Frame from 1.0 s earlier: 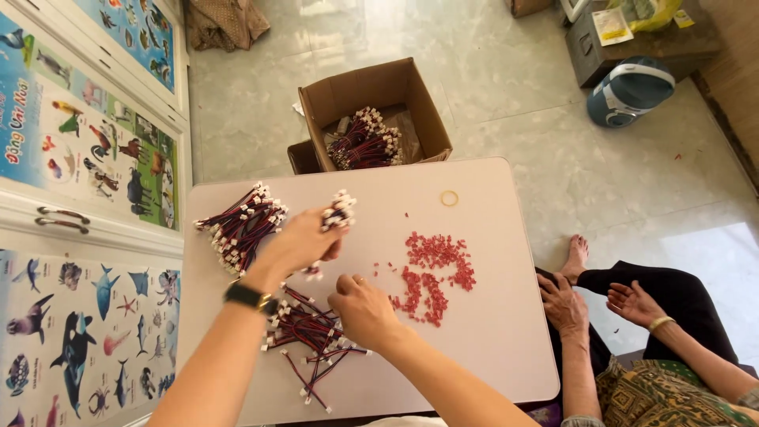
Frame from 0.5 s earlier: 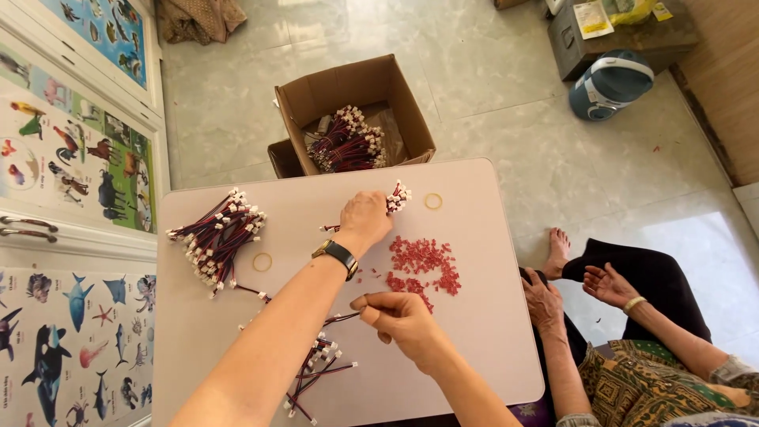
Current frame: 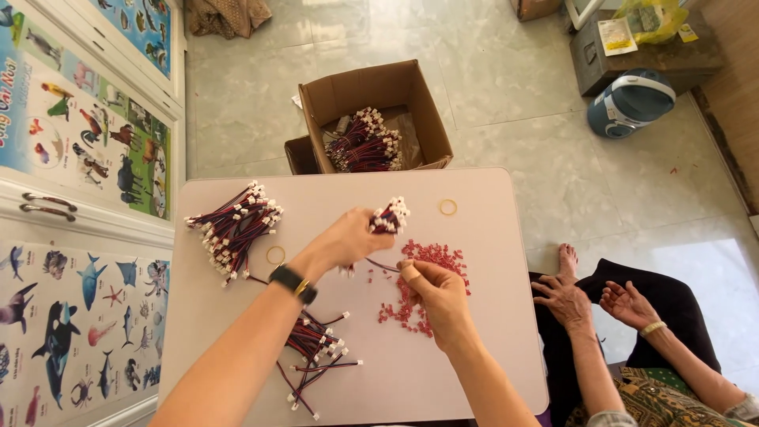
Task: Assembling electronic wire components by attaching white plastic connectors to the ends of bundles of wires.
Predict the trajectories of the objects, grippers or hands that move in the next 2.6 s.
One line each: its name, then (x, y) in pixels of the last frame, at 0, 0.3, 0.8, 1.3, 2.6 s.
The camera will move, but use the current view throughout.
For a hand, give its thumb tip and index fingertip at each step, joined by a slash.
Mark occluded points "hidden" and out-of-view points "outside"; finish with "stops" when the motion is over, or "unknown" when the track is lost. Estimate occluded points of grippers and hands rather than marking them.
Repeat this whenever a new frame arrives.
bundle of wires with white connectors: (379, 228) (357, 265) (339, 277) (344, 283) (365, 263)
left hand: (392, 242)/(380, 241) (371, 281)/(367, 275) (353, 294)/(351, 283) (358, 291)/(357, 278) (372, 272)/(364, 265)
right hand: (404, 268)/(395, 269) (380, 275)/(374, 283) (369, 287)/(368, 274) (372, 286)/(362, 288) (365, 325)/(363, 319)

